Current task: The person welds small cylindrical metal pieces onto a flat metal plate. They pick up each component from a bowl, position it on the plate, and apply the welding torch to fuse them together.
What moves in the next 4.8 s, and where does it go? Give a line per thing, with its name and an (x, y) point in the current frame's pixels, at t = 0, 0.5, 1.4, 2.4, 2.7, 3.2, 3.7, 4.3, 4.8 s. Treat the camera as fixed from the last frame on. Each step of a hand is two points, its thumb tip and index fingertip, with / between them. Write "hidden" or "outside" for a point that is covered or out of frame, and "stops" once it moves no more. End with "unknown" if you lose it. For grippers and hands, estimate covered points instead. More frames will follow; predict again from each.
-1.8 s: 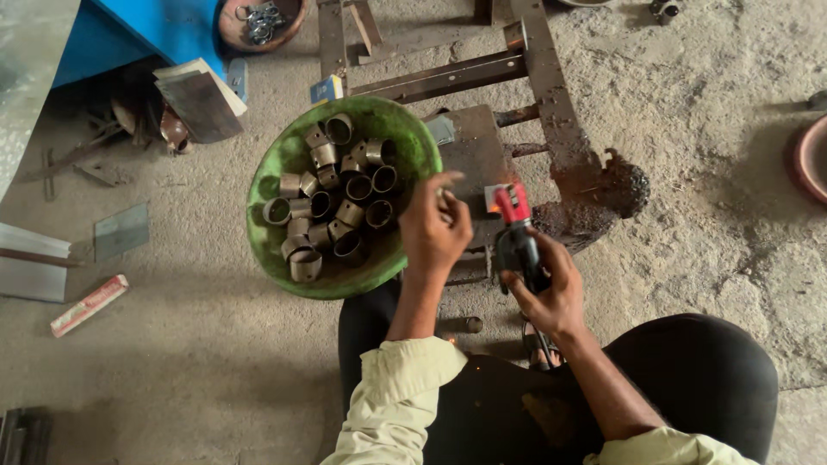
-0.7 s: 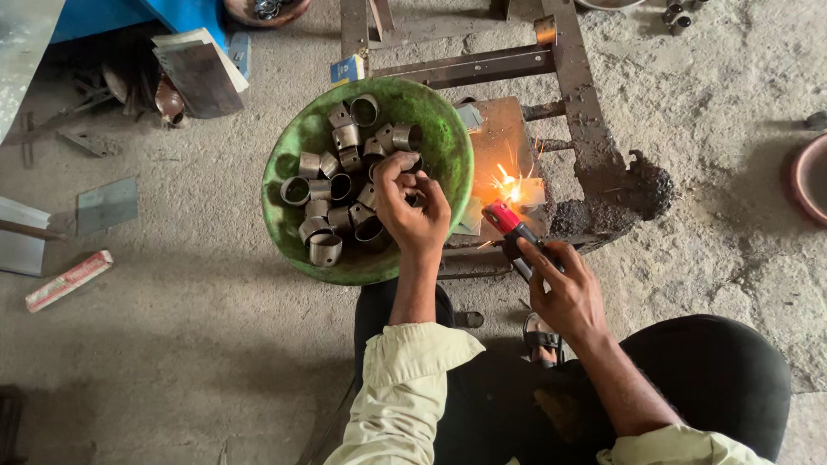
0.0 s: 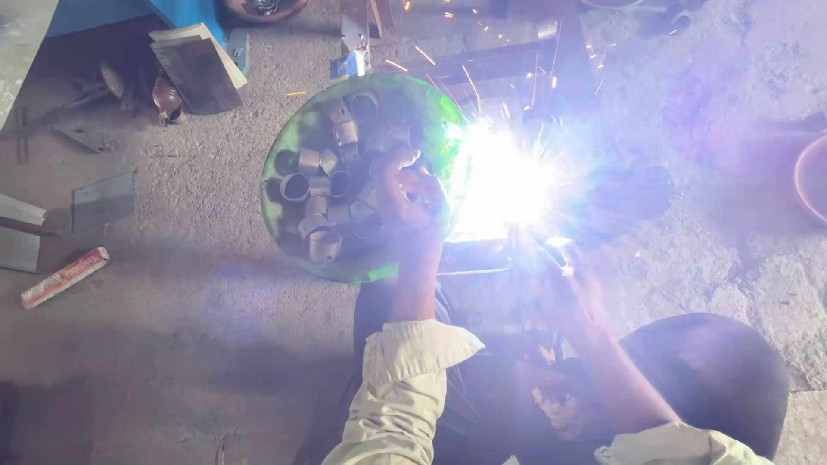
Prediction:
red and black welding electrode holder: (512, 234) (509, 235) (512, 227) (514, 223) (515, 221) (514, 221) (536, 217) (563, 213) (631, 216)
short metal tube ring: hidden hidden hidden hidden hidden hidden hidden (364, 169) (405, 162)
left hand: (420, 173)/(411, 151) (416, 170)/(405, 155) (421, 173)/(413, 154) (423, 172)/(415, 154) (425, 173)/(416, 155) (425, 174)/(416, 154) (425, 174)/(415, 159) (358, 172)/(351, 155) (410, 181)/(411, 174)
right hand: (534, 267)/(515, 240) (536, 268)/(516, 240) (536, 264)/(523, 233) (534, 261)/(523, 232) (532, 260)/(523, 231) (532, 261)/(524, 231) (530, 261)/(523, 235) (557, 251)/(587, 232) (669, 239)/(651, 223)

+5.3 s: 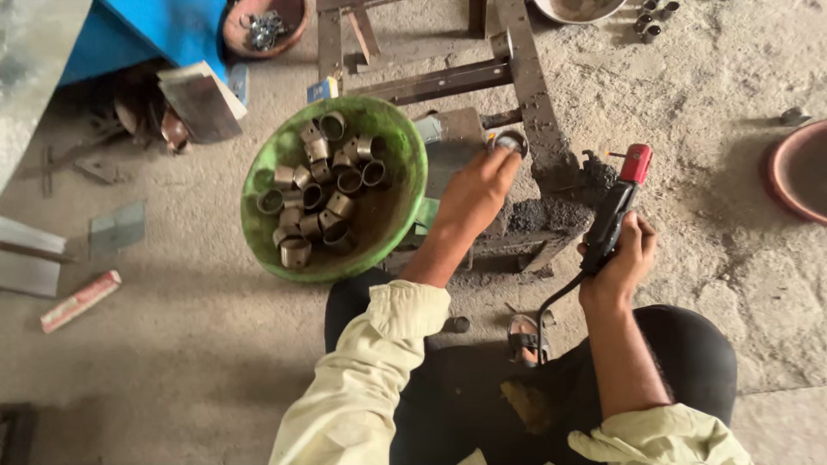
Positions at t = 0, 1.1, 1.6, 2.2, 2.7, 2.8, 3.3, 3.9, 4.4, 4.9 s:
red and black welding electrode holder: (616, 207) (608, 208) (601, 209) (593, 209) (590, 209) (591, 209) (588, 209) (580, 207) (573, 208) (550, 213)
metal ring with square plate cap: (509, 143) (510, 127) stops
small square metal plate: hidden hidden (449, 212) (451, 209) (451, 211) (450, 210) (478, 206) (482, 196) stops
left hand: (501, 171)/(513, 155) (439, 231)/(431, 198) (453, 232)/(428, 191) (451, 237)/(435, 192) (453, 232)/(436, 194) (453, 225)/(438, 191) (477, 216)/(469, 191) (481, 209)/(471, 184) (485, 207)/(473, 182) (481, 212)/(464, 180)
right hand: (633, 217)/(631, 217) (628, 219)/(621, 219) (622, 221)/(612, 217) (618, 221)/(600, 213) (615, 222)/(597, 212) (615, 222)/(597, 213) (617, 223)/(593, 213) (610, 222)/(586, 212) (580, 221)/(587, 217) (544, 233)/(559, 221)

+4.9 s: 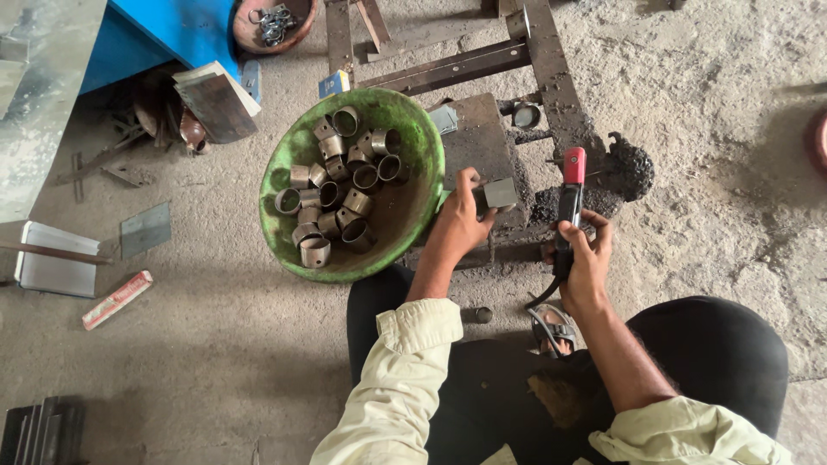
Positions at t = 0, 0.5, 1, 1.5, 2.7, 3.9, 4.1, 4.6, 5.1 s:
red and black welding electrode holder: (570, 207) (562, 210) (545, 215) (538, 219) (539, 218) (539, 217) (541, 219) (547, 214) (549, 215)
left hand: (497, 208)/(477, 176) (493, 206)/(476, 175) (493, 211)/(492, 185) (489, 217)/(491, 192) (495, 212)/(499, 192) (491, 215)/(498, 193) (492, 217)/(497, 193) (489, 209)/(495, 184) (492, 213)/(500, 194)
right hand: (563, 228)/(580, 214) (556, 231)/(574, 217) (531, 248)/(567, 220) (523, 251)/(559, 221) (520, 252)/(553, 222) (521, 248)/(558, 219) (522, 250)/(552, 221) (522, 255)/(555, 218) (530, 246)/(567, 220)

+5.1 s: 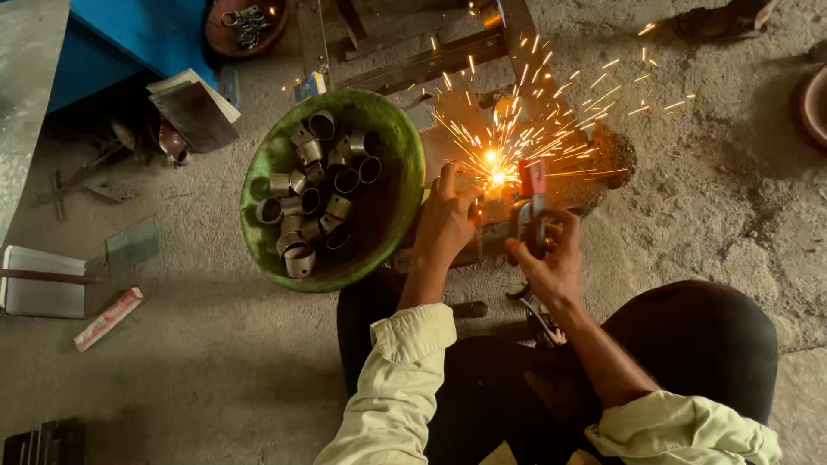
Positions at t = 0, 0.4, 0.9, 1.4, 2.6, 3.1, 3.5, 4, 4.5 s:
red and black welding electrode holder: (531, 211) (545, 205) (458, 237) (461, 233) (462, 239) (574, 190) (583, 189) (599, 192) (616, 195)
small square metal plate: hidden (484, 190) (473, 192) (473, 192) (473, 192) (473, 192) (473, 192) (473, 192) (506, 66)
short metal tube ring: hidden hidden hidden hidden hidden hidden (330, 210) (418, 207) (465, 185)
left hand: (474, 212)/(480, 193) (473, 215)/(478, 190) (361, 187)/(352, 168) (358, 187)/(347, 169) (364, 188)/(356, 169) (363, 213)/(330, 177) (345, 207)/(346, 199) (424, 217)/(425, 208) (462, 194)/(470, 184)
right hand: (514, 243)/(550, 214) (541, 231)/(565, 204) (489, 266)/(470, 240) (486, 264)/(468, 238) (491, 264)/(479, 242) (570, 228)/(604, 208) (578, 222)/(610, 206) (589, 219)/(618, 207) (600, 218)/(632, 208)

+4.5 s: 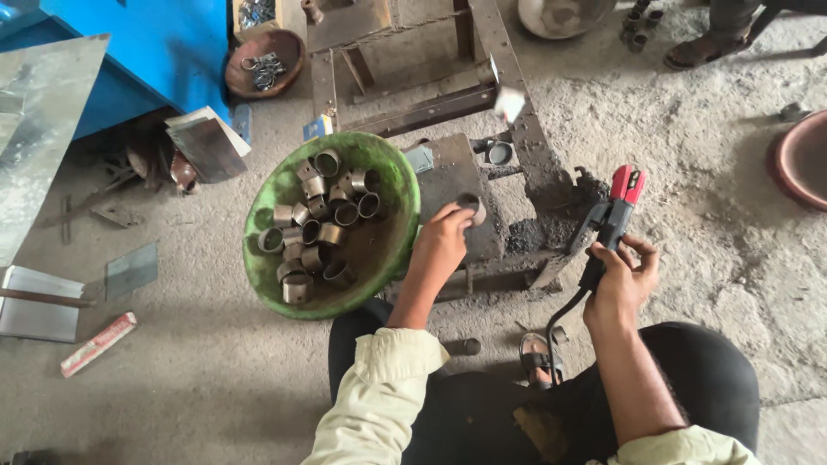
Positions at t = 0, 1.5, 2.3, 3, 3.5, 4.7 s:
red and black welding electrode holder: (612, 223) (601, 221) (586, 222) (554, 229) (533, 233) (515, 248)
short metal tube ring: (509, 103) (490, 63) stops
short metal tube ring: (470, 208) (477, 227) (477, 227) (477, 227) (477, 227) hidden
small square metal plate: hidden (449, 239) (477, 217) (480, 218) (481, 216) hidden
left hand: (466, 218)/(474, 209) (461, 250)/(433, 237) (488, 232)/(462, 196) (475, 235)/(454, 191) (476, 232)/(456, 199) (471, 245)/(477, 226)
right hand: (598, 245)/(628, 236) (592, 246)/(620, 236) (576, 247)/(603, 236) (546, 250)/(568, 237) (528, 258)/(552, 235) (497, 271)/(525, 237)

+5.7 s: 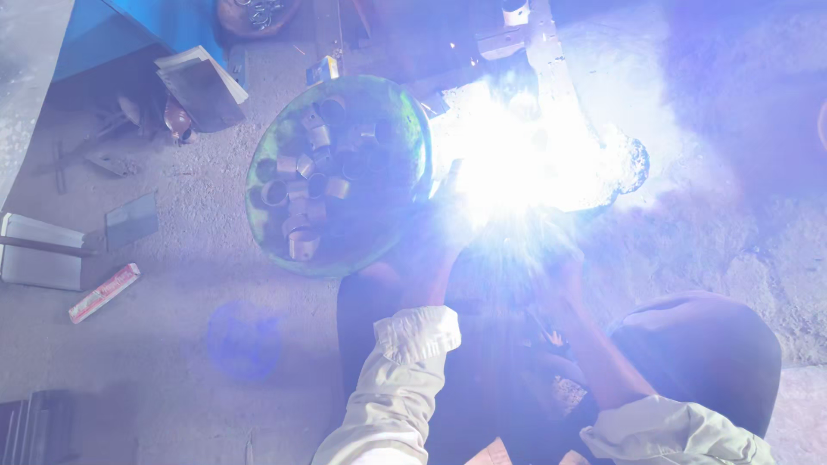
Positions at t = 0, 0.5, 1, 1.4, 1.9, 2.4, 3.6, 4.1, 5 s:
red and black welding electrode holder: (532, 213) (532, 209) (537, 208) (491, 231) (494, 229) (500, 234) (498, 231) (544, 221) (625, 204)
left hand: (482, 211)/(485, 194) (485, 209)/(491, 191) (477, 196)/(485, 176) (392, 171)/(388, 156) (391, 175)/(389, 159) (395, 177)/(392, 159) (394, 177)/(390, 160) (399, 177)/(396, 159) (308, 218)/(297, 213)
right hand: (511, 246)/(540, 213) (513, 237)/(549, 203) (535, 245)/(548, 208) (516, 264)/(495, 235) (518, 263)/(499, 234) (518, 260)/(498, 232) (516, 262)/(500, 233) (512, 257)/(500, 229) (629, 233)/(635, 208)

